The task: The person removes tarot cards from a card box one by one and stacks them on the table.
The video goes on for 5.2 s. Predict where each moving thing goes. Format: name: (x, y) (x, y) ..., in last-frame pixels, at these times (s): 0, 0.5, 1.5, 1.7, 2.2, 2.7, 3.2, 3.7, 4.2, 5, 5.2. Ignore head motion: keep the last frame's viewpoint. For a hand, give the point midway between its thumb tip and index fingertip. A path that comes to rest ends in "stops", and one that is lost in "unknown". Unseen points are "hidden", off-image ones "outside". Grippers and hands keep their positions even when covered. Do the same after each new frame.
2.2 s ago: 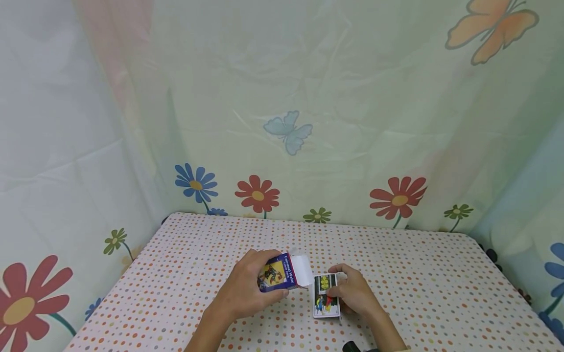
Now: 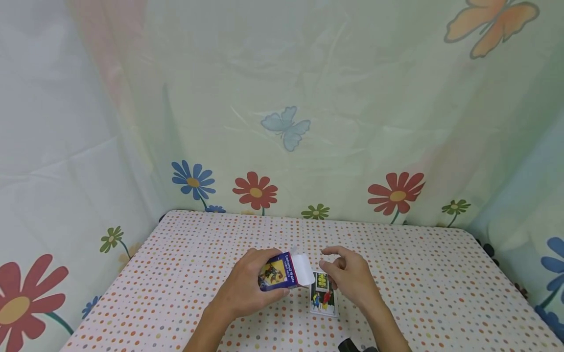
right hand: (332, 257) (319, 258) (309, 269) (309, 270) (309, 272) (310, 275) (309, 275) (311, 276) (315, 268) (324, 264) (326, 263)

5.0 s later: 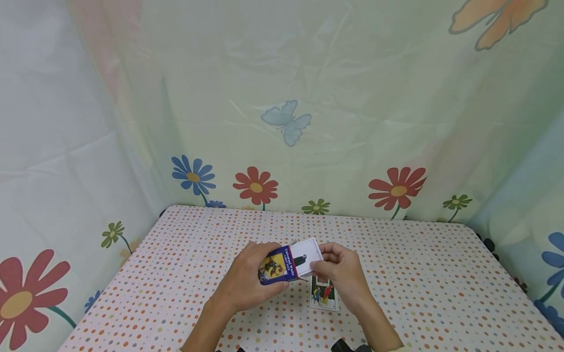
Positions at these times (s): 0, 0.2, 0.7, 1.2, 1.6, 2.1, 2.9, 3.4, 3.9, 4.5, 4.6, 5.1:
tarot card with black-cloaked figure: (305, 258) (306, 257) (309, 257) (312, 256) (316, 257) (314, 259) (309, 258) (307, 256) (309, 254) (320, 257) (321, 258) (325, 264)
right hand: (325, 258) (327, 258) (335, 252) (339, 249) (343, 244) (337, 243) (325, 246) (325, 246) (328, 244) (340, 244) (340, 245) (344, 251)

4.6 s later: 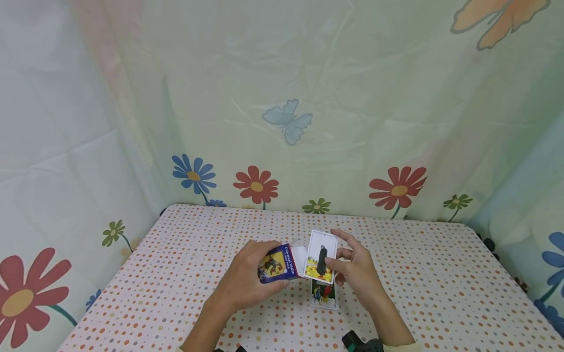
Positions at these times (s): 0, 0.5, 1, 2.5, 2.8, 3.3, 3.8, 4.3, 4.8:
tarot card with black-cloaked figure: (322, 257) (325, 263) (324, 274) (322, 286) (323, 287) (323, 287) (322, 294) stops
right hand: (340, 244) (344, 250) (342, 262) (340, 274) (340, 275) (339, 271) (335, 251) (316, 258) (311, 265)

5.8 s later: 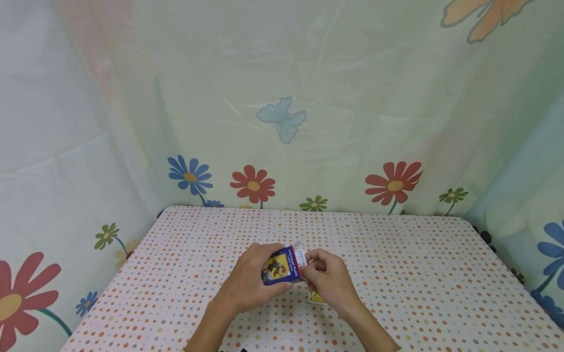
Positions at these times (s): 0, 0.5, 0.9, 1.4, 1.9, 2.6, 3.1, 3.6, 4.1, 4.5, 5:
tarot card with red heart: (300, 258) (303, 259) (304, 259) (307, 255) (310, 253) stops
right hand: (314, 266) (318, 269) (323, 262) (334, 251) (339, 245) (344, 242) (343, 240) (338, 238) (333, 235) (330, 238) (335, 243)

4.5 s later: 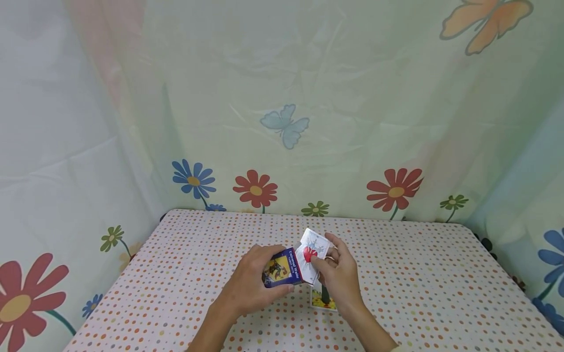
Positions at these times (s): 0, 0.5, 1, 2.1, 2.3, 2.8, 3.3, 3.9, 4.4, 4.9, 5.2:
tarot card with red heart: (311, 256) (315, 257) (321, 260) (323, 278) (321, 282) (321, 288) stops
right hand: (332, 244) (336, 249) (343, 250) (345, 265) (344, 268) (342, 271) (341, 273) stops

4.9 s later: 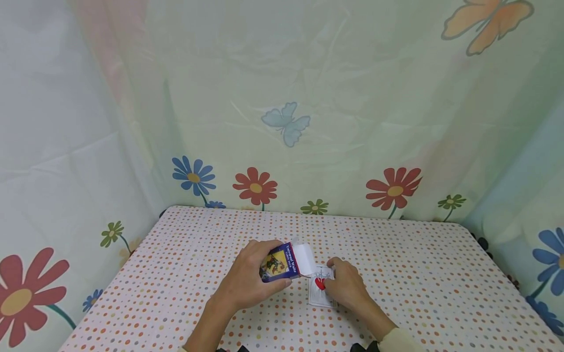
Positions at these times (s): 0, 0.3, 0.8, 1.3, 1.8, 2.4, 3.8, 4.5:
right hand: (341, 274) (341, 273) (343, 269) (336, 255) (326, 250) (315, 250) (309, 261) (314, 269)

